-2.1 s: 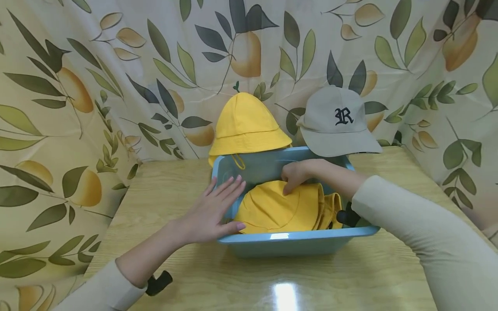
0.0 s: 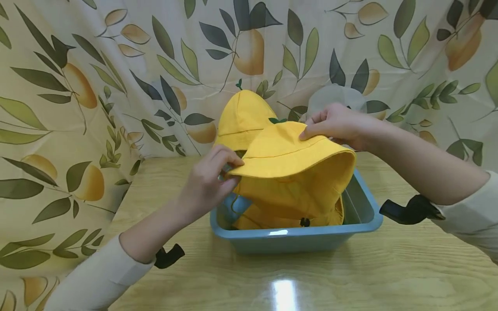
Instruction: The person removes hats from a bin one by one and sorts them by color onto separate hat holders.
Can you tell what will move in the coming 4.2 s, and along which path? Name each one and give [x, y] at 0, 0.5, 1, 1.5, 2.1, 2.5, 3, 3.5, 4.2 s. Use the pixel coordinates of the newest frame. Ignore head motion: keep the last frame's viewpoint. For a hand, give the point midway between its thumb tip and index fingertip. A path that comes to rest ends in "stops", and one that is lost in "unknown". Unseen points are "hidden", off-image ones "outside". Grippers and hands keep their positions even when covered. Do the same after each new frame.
yellow bucket hat: [291, 160] [269, 192] [273, 174] [261, 163] [263, 95] [255, 38] [215, 26] [228, 59] [245, 96]
left hand: [250, 168] [264, 147] [240, 143] [220, 145] [201, 120] [187, 80] [164, 58] [193, 94] [217, 123]
right hand: [311, 141] [292, 156] [313, 161] [335, 164] [351, 98] [341, 57] [289, 42] [291, 74] [299, 107]

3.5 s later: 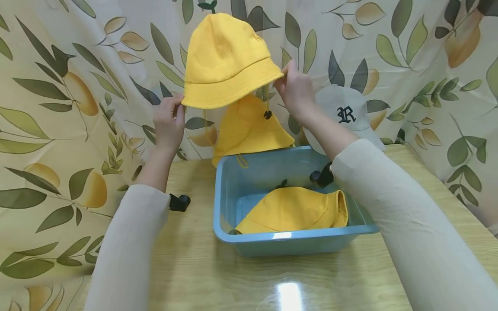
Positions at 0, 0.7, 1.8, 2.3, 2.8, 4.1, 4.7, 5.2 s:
yellow bucket hat: [227, 62] [245, 100] [250, 111] [251, 123] [252, 122] [249, 123] [249, 118] [249, 118]
left hand: [193, 98] [218, 126] [223, 140] [225, 151] [228, 154] [256, 205] unknown
right hand: [291, 76] [299, 109] [296, 122] [296, 136] [300, 141] [282, 148] [269, 175] [275, 194]

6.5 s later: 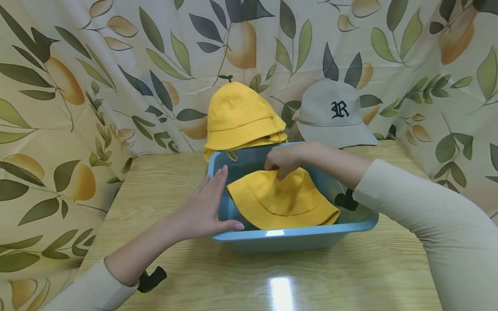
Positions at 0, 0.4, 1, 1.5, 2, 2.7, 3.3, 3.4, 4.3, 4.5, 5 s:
yellow bucket hat: [282, 199] [277, 189] [262, 163] [270, 168] [267, 166] [272, 147] [265, 115] [262, 93] [200, 41] [210, 52] [229, 65]
left hand: [244, 195] [236, 188] [238, 176] [238, 143] [244, 111] [229, 87] [204, 94] [197, 89] [154, 67] [175, 83] [198, 96]
right hand: [288, 176] [294, 164] [296, 141] [311, 137] [298, 128] [323, 155] [330, 136] [332, 121] [269, 54] [267, 70] [286, 81]

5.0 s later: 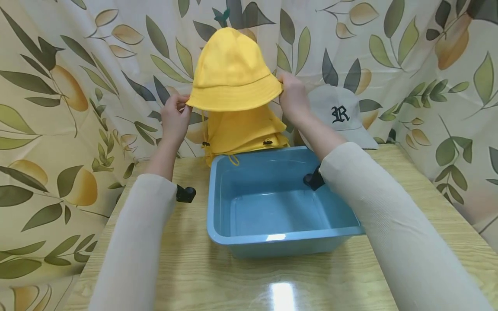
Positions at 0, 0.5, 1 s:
yellow bucket hat: [232, 71] [236, 102] [239, 114]
left hand: [200, 102] [208, 129] [215, 145]
right hand: [288, 86] [290, 108] [289, 123]

